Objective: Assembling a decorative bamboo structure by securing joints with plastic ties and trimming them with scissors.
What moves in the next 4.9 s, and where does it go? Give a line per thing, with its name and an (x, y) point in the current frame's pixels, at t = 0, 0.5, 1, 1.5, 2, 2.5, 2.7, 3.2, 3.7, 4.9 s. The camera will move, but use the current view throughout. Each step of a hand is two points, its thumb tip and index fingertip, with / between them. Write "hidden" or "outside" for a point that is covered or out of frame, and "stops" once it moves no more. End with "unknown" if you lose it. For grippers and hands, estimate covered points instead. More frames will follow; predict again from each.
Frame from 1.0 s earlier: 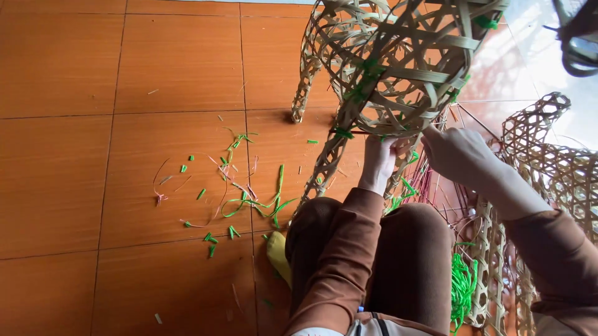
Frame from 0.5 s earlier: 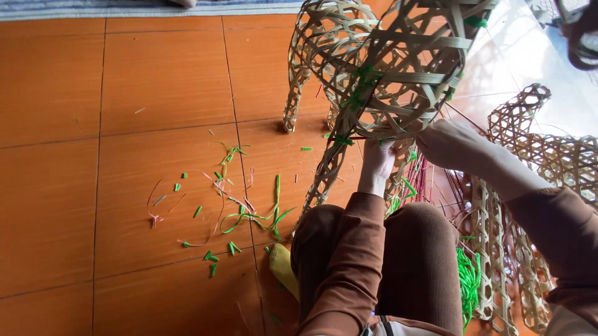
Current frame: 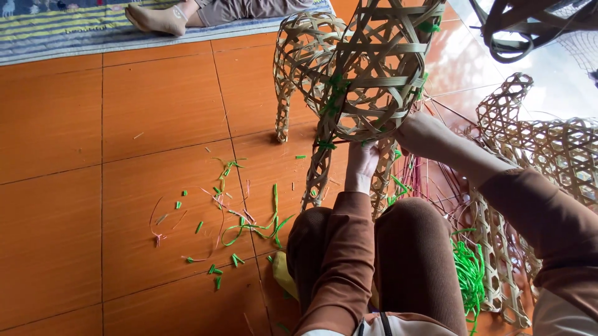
woven bamboo animal frame with green ties: (366, 91) (360, 95) (359, 91) (363, 82) (364, 83) (352, 88) (353, 88) (348, 85) (348, 90) (350, 97)
long green plastic tie: hidden hidden hidden (399, 119) (399, 138) (399, 135) (402, 138) (395, 158) (402, 161) (411, 188)
left hand: (380, 135)/(376, 128) (380, 137)/(376, 128) (372, 139)/(366, 138) (386, 125)/(391, 121) (391, 122)/(393, 119) (390, 132)/(395, 131) (396, 132)/(396, 132) (379, 139)/(386, 138) (391, 130)/(388, 134) (372, 153)/(377, 161)
right hand: (389, 127)/(402, 147) (389, 132)/(395, 148) (411, 126)/(403, 122) (401, 132)/(396, 128) (390, 148)/(391, 142) (407, 140)/(396, 143) (422, 131)/(399, 135) (385, 145)/(388, 141) (384, 135)/(383, 130) (405, 137)/(393, 134)

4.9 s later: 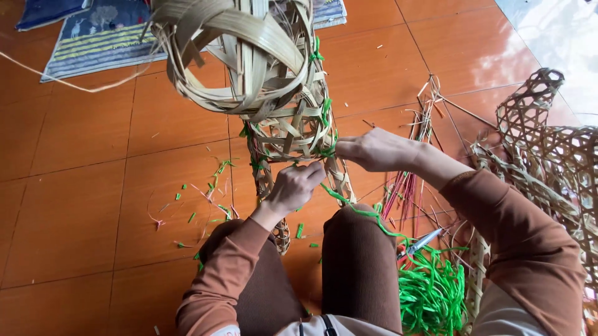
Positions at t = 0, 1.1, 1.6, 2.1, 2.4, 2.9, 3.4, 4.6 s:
woven bamboo animal frame with green ties: (288, 114) (287, 118) (291, 122) (290, 128) (285, 113) (293, 107) (292, 115) (308, 103)
long green plastic tie: (353, 207) (367, 195) (365, 194) (364, 172) (359, 174) (377, 167) (389, 161) (396, 166)
left hand: (313, 169)/(322, 177) (331, 162)/(337, 157) (333, 162)/(335, 159) (327, 150)/(327, 135) (323, 151)/(324, 146) (336, 162)/(326, 152) (330, 164)/(325, 170) (283, 169)/(269, 141)
right hand: (347, 153)/(336, 150) (330, 174)/(343, 179) (336, 162)/(327, 153) (331, 147)/(329, 140) (329, 148)/(326, 145) (331, 150)/(331, 149) (343, 135)/(339, 130) (336, 170)/(349, 131)

